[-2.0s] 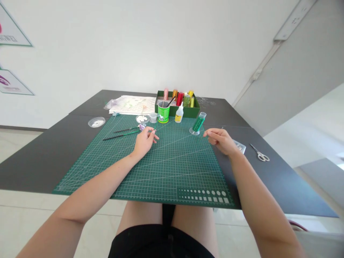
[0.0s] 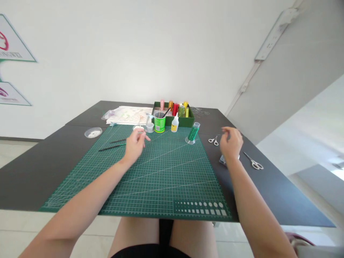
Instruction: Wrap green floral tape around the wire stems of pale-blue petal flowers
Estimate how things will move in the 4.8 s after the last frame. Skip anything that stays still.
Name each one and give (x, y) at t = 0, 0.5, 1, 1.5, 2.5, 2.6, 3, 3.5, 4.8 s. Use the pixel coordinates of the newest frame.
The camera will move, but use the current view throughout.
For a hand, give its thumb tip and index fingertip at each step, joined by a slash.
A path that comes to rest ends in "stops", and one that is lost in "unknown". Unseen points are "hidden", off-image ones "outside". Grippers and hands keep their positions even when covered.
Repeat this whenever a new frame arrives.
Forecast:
pale-blue petal flower on a green-wrapped stem: (145, 128) (172, 149) (170, 148) (176, 165) (174, 148) (166, 140) (146, 126) (145, 125) (166, 141)
thin green wrapping thread: (216, 135) (170, 155) (168, 154) (175, 156) (171, 155) (168, 151) (168, 138) (167, 140) (173, 151)
left hand: (144, 133)/(145, 133) (170, 156)/(171, 157) (166, 153)/(168, 153) (168, 162)/(168, 165) (163, 153)/(164, 152) (158, 146)/(160, 144) (143, 134)/(145, 133) (142, 131)/(144, 132) (160, 146)/(162, 149)
right hand: (223, 136)/(219, 132) (169, 160)/(163, 154) (170, 158)/(166, 159) (182, 152)/(177, 154) (180, 157)/(173, 159) (180, 157)/(173, 159) (193, 143)/(188, 145) (193, 142)/(189, 147) (184, 149)/(182, 158)

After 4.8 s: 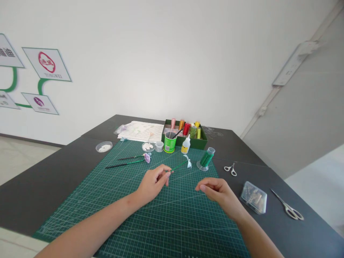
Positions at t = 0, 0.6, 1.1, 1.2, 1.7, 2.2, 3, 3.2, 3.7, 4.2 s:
pale-blue petal flower on a green-wrapped stem: (177, 168) (178, 167) (178, 170) (179, 171) (183, 178) (188, 194) (167, 156) (143, 140) (98, 129) (87, 125)
thin green wrapping thread: (185, 181) (183, 171) (181, 172) (180, 173) (183, 182) (192, 187) (186, 171) (221, 165) (238, 165) (250, 168)
left hand: (170, 173)/(172, 176) (171, 173)/(172, 176) (171, 174)/(173, 177) (172, 177)/(174, 179) (175, 182)/(177, 184) (178, 193)/(178, 197) (163, 162)/(164, 165) (143, 144)/(143, 145) (100, 134)/(100, 132) (90, 130)/(90, 129)
right hand: (199, 183)/(195, 192) (198, 177)/(190, 172) (191, 180)/(184, 172) (188, 182)/(182, 172) (188, 180)/(192, 192) (204, 180)/(200, 187) (205, 179)/(205, 182) (237, 166)/(234, 167) (292, 161)/(285, 175) (284, 169)/(281, 174)

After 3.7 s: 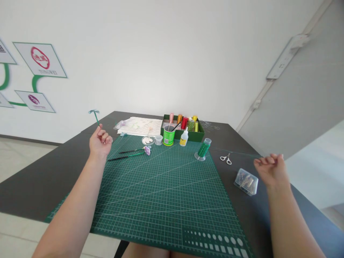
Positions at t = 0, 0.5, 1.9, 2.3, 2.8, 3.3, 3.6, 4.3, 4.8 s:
pale-blue petal flower on a green-wrapped stem: (98, 123) (88, 119) (179, 159) (189, 182) (198, 199) (184, 169) (176, 161) (192, 189) (196, 195)
thin green wrapping thread: (231, 151) (241, 153) (177, 169) (185, 173) (187, 181) (180, 171) (176, 176) (186, 180) (186, 182)
left hand: (101, 128)/(101, 125) (91, 124)/(91, 122) (173, 165)/(174, 167) (180, 180)/(179, 185) (187, 198)/(185, 202) (174, 174)/(173, 176) (169, 164)/(168, 167) (183, 189)/(179, 191) (187, 195)/(182, 195)
right hand: (280, 147)/(274, 160) (274, 155)/(271, 160) (180, 173)/(177, 178) (190, 167)/(184, 167) (186, 167)/(181, 168) (183, 172)/(179, 173) (182, 186)/(179, 188) (191, 175)/(186, 175) (188, 173)/(183, 173)

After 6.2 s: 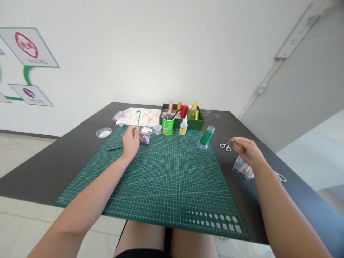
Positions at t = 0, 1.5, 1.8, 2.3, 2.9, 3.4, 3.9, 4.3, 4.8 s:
pale-blue petal flower on a green-wrapped stem: (138, 125) (168, 139) (180, 151) (182, 154) (185, 157) (182, 153) (180, 155) (181, 154) (175, 147)
thin green wrapping thread: (218, 139) (190, 145) (177, 156) (178, 158) (180, 158) (179, 156) (179, 156) (179, 157) (175, 156)
left hand: (139, 129)/(139, 129) (166, 146)/(167, 146) (177, 158)/(178, 160) (176, 160)/(178, 158) (176, 159)/(178, 161) (178, 159)/(178, 160) (180, 159)/(179, 162) (183, 161)/(180, 163) (171, 151)/(174, 157)
right hand: (232, 138)/(231, 141) (219, 144)/(213, 145) (180, 162)/(172, 150) (180, 153)/(174, 159) (181, 155)/(174, 152) (178, 154)/(177, 160) (179, 154)/(176, 160) (178, 155)/(176, 160) (178, 161)/(174, 163)

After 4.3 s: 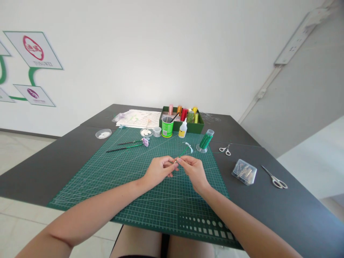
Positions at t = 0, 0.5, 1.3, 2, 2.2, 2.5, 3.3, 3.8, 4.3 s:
pale-blue petal flower on a green-wrapped stem: (180, 157) (174, 150) (188, 181) (186, 172) (183, 174) (176, 160) (168, 145) (169, 143) (177, 152)
thin green wrapping thread: (177, 160) (174, 159) (183, 164) (181, 162) (182, 160) (179, 156) (172, 163) (183, 147) (173, 157)
left hand: (181, 165)/(178, 166) (170, 154)/(173, 160) (179, 180)/(179, 185) (177, 172)/(176, 172) (175, 173)/(174, 174) (168, 162)/(168, 163) (164, 150)/(164, 150) (167, 149)/(166, 149) (172, 155)/(172, 156)
right hand: (176, 158)/(174, 163) (176, 164)/(173, 166) (190, 155)/(181, 152) (186, 157)/(180, 156) (190, 154)/(182, 151) (200, 161)/(185, 153) (192, 172)/(177, 173) (200, 154)/(193, 144) (171, 173)/(166, 155)

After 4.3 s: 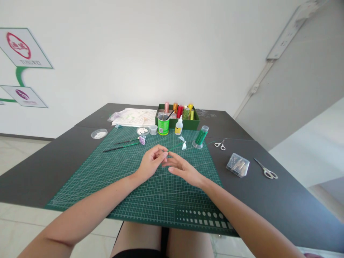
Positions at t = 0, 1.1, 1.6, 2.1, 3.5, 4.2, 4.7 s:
pale-blue petal flower on a green-wrapped stem: (173, 149) (173, 152) (173, 153) (180, 169) (179, 167) (186, 176) (186, 178)
thin green wrapping thread: (169, 154) (177, 148) (168, 157) (178, 156) (178, 166) stops
left hand: (168, 152)/(168, 153) (167, 154)/(167, 155) (166, 156)/(167, 156) (171, 167)/(172, 169) (169, 167)/(170, 169) (174, 176)/(174, 177) (176, 178)/(175, 183)
right hand: (168, 170)/(162, 153) (189, 149)/(183, 146) (170, 162)/(166, 164) (190, 152)/(180, 149) (192, 168)/(179, 168) (185, 160)/(175, 153) (185, 161)/(174, 152)

